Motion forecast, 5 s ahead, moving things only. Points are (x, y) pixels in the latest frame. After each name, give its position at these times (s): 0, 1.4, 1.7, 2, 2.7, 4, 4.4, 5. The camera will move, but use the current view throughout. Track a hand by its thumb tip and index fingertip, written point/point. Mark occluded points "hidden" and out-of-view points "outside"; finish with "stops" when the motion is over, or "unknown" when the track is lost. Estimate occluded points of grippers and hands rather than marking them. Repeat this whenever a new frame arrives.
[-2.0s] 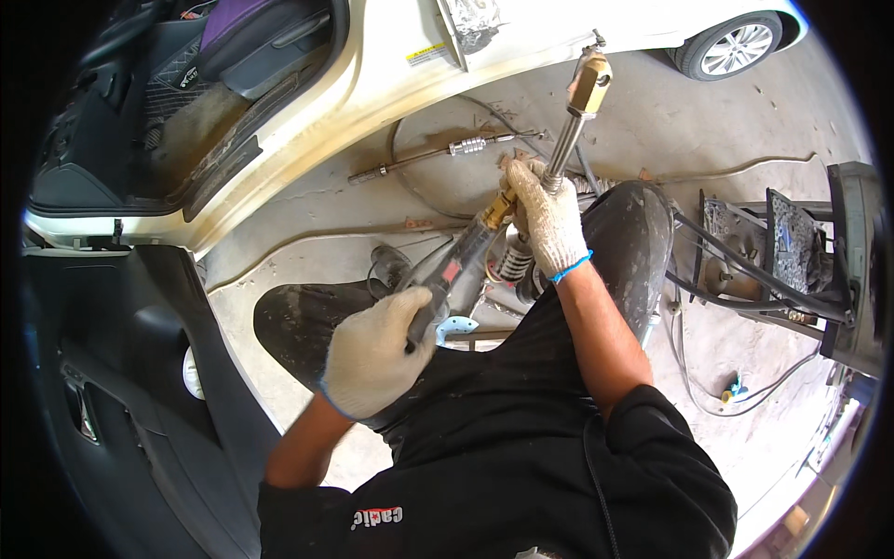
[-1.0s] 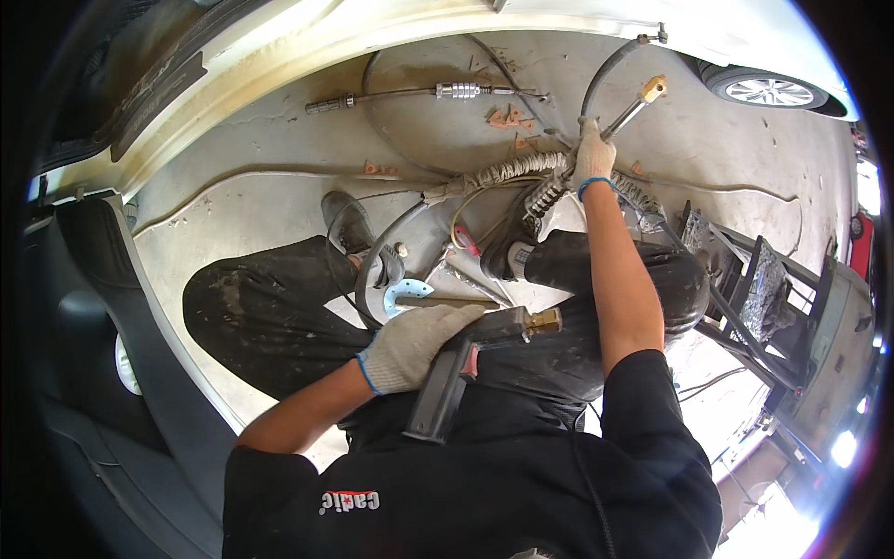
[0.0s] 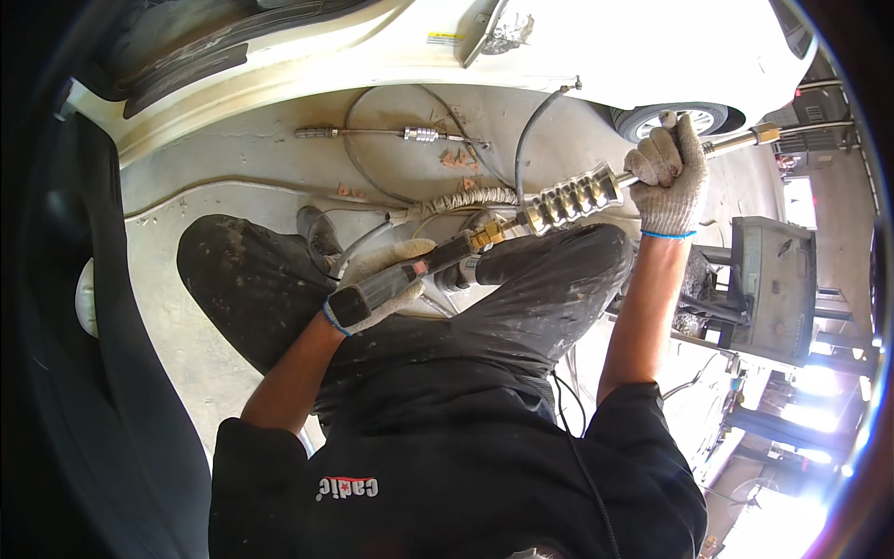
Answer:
black pistol-grip spot welding gun: (394, 281) (282, 299) (277, 306) (279, 309) (278, 292) (273, 300) (275, 296) (283, 290)
steel slide hammer with brass tip: (623, 179) (412, 126) (420, 122) (415, 122) (413, 112) (407, 118) stops
left hand: (408, 276)/(426, 250) (265, 313)/(277, 296) (267, 317)/(275, 303) (268, 316)/(274, 304) (266, 302)/(274, 284) (266, 308)/(266, 290) (270, 305)/(268, 285) (277, 296)/(281, 274)
right hand: (689, 119)/(673, 122) (491, 61)/(466, 47) (495, 64)/(472, 59) (482, 50)/(464, 61) (475, 38)/(459, 47) (472, 42)/(458, 48) (474, 40)/(458, 49) (444, 52)/(430, 66)

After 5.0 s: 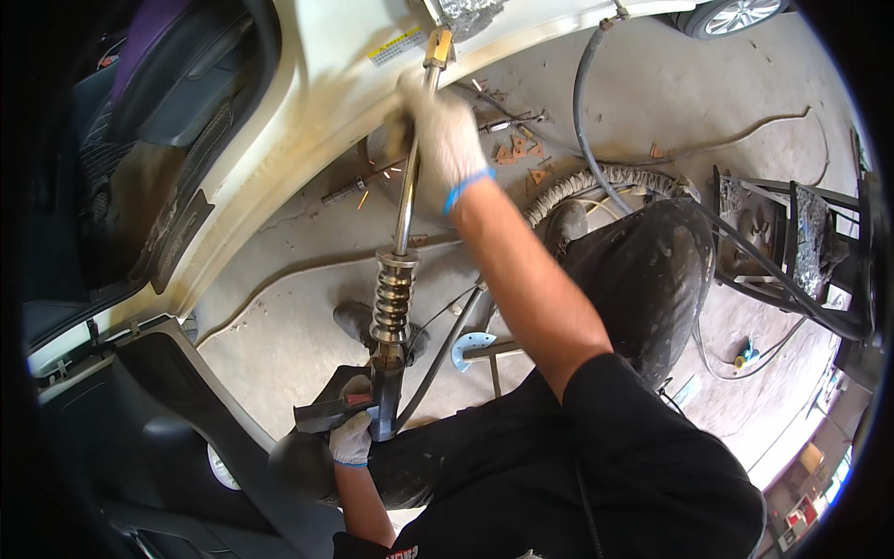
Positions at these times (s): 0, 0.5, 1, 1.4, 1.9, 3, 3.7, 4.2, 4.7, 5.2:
black pistol-grip spot welding gun: (372, 405) (375, 399) (374, 399) (374, 399) (373, 393) (374, 391) (374, 399) (379, 388) (373, 381) (363, 377)
steel slide hammer with brass tip: (405, 212) (407, 216) (408, 210) (407, 212) (406, 206) (408, 201) (414, 217) (387, 214) (409, 205) (404, 198)
left hand: (366, 420)/(366, 384) (368, 408)/(370, 376) (366, 409)/(373, 376) (366, 409)/(372, 379) (365, 404)/(370, 376) (362, 405)/(368, 380) (361, 396)/(360, 382) (354, 374)/(370, 371) (359, 365)/(364, 365) (350, 363)/(356, 364)
right hand: (399, 82)/(396, 109) (384, 160)/(387, 151) (386, 173)/(390, 163) (386, 163)/(386, 158) (385, 179)/(383, 176) (423, 33)/(417, 45) (422, 53)/(424, 65) (432, 37)/(400, 51) (446, 37)/(426, 57) (444, 35)/(426, 58)

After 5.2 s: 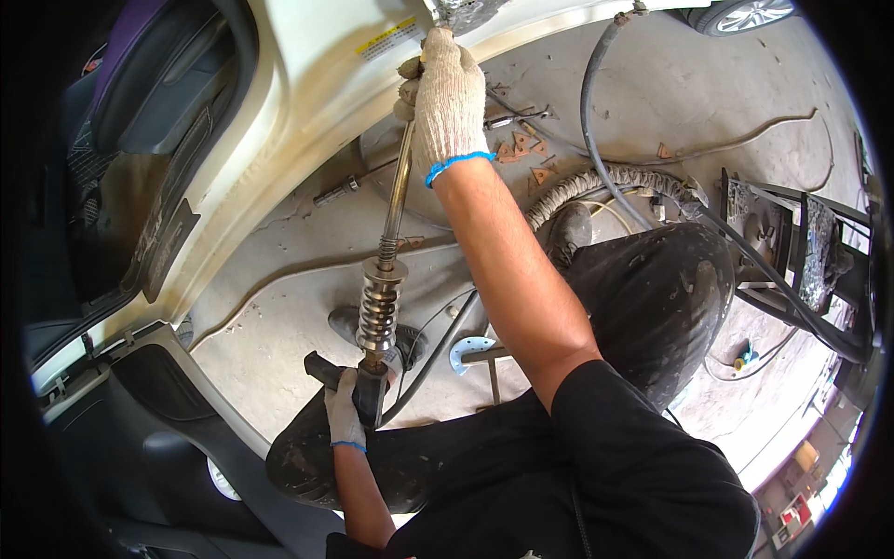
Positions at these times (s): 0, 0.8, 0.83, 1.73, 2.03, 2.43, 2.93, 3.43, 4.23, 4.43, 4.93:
right hand: (439, 29)/(418, 55) (369, 190)/(371, 191) (360, 230)/(366, 227) (370, 217)/(369, 227) (453, 36)/(410, 42) (404, 32)/(401, 48) (431, 24)/(432, 42) (447, 28)/(383, 41) (406, 22)/(402, 43) stops

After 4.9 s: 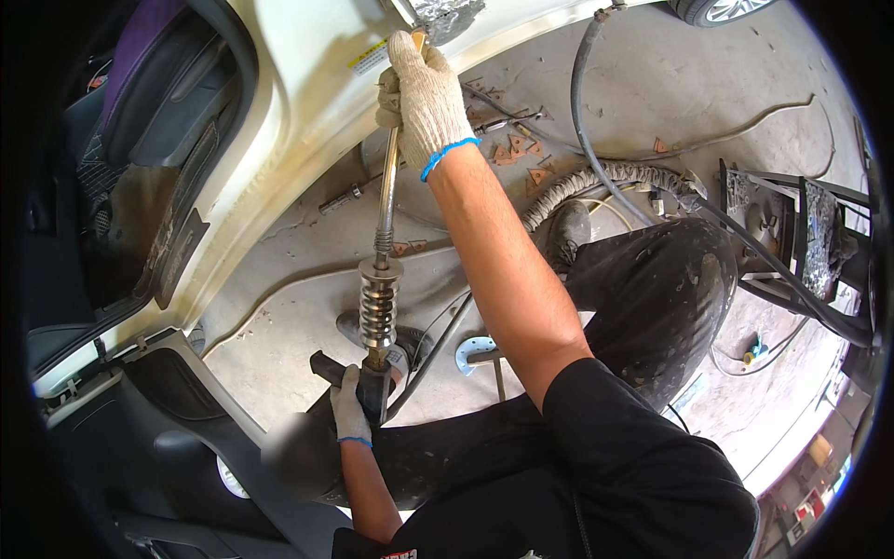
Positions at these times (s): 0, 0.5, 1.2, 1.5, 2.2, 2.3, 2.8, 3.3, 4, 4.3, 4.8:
black pistol-grip spot welding gun: (365, 386) (363, 386) (364, 384) (367, 384) (374, 381) (374, 382) (373, 383) (373, 386) (373, 391) (370, 394) (346, 434)
steel slide hammer with brass tip: (386, 212) (386, 213) (388, 212) (392, 209) (394, 209) (394, 210) (392, 210) (372, 217) (392, 221) (390, 218) (371, 230)
left hand: (346, 369)/(356, 368) (349, 369)/(349, 367) (341, 365)/(350, 371) (344, 367)/(353, 377) (353, 368)/(358, 373) (354, 366)/(358, 372) (356, 368)/(357, 370) (355, 370)/(358, 368) (356, 373)/(360, 371) (356, 377)/(352, 373) (322, 418)/(326, 415)
right hand: (393, 35)/(392, 54) (398, 36)/(399, 54) (353, 154)/(358, 159) (349, 228)/(355, 226) (363, 170)/(371, 169) (366, 151)/(374, 156) (367, 145)/(376, 150) (328, 267)/(339, 264) (384, 104)/(378, 125) (383, 98)/(377, 120) (379, 91)/(371, 113)

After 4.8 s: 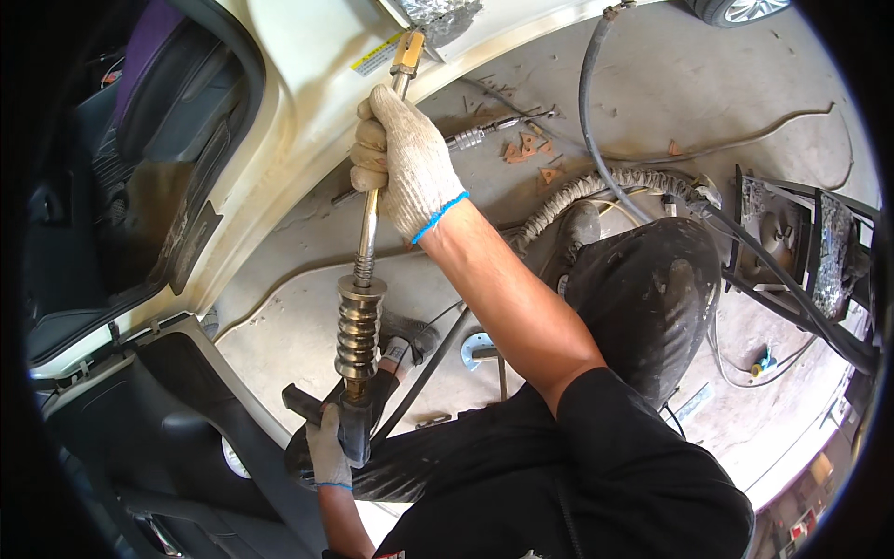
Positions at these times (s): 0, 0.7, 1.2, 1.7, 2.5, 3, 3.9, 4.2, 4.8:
black pistol-grip spot welding gun: (346, 422) (326, 448) (325, 448) (325, 449) (323, 448) (319, 447) (323, 446) stops
steel slide hammer with brass tip: (369, 232) (354, 240) (353, 242) (353, 242) (352, 240) (349, 242) (334, 241) (355, 239) (354, 237)
left hand: (324, 406)/(328, 403) (309, 439)/(300, 427) (306, 437)/(299, 428) (305, 438)/(302, 431) (295, 434)/(304, 431) (285, 432)/(302, 434) (304, 435)/(306, 426) stops
right hand: (376, 97)/(369, 119) (370, 91)/(362, 114) (368, 88)/(357, 113) (366, 88)/(354, 114) (363, 92)/(356, 113) (360, 96)/(354, 113) (278, 273)/(273, 282) (303, 271)/(297, 276) (302, 258)/(300, 268)

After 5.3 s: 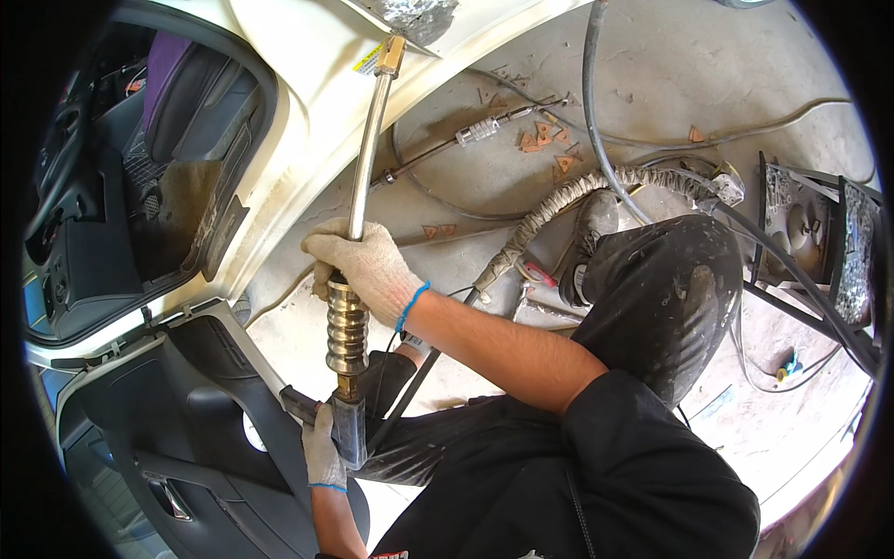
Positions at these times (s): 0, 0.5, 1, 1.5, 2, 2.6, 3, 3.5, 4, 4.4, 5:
black pistol-grip spot welding gun: (339, 422) (340, 420) (340, 423) (341, 425) (342, 422) (342, 419) (385, 374) (416, 375) stops
steel slide hammer with brass tip: (356, 226) (358, 223) (356, 225) (359, 226) (359, 223) (341, 230) (419, 221) (422, 220) (412, 210) (406, 204) (392, 212)
left hand: (322, 409)/(323, 404) (317, 405)/(326, 401) (311, 405)/(325, 413) (318, 407)/(326, 410) (317, 405)/(327, 402) (318, 403)/(328, 400) (375, 366)/(368, 361) (398, 363)/(388, 360) (402, 367)/(402, 364) (400, 363)/(400, 358) (405, 367)/(411, 360)
right hand: (309, 242)/(307, 250) (316, 240)/(310, 248) (308, 227)/(308, 231) (310, 237)/(313, 236) (311, 223)/(320, 222) (289, 272)/(287, 275) (367, 243)/(363, 251) (424, 117)/(400, 121) (426, 82)/(399, 100) (413, 75)/(391, 93) (398, 75)/(374, 103)

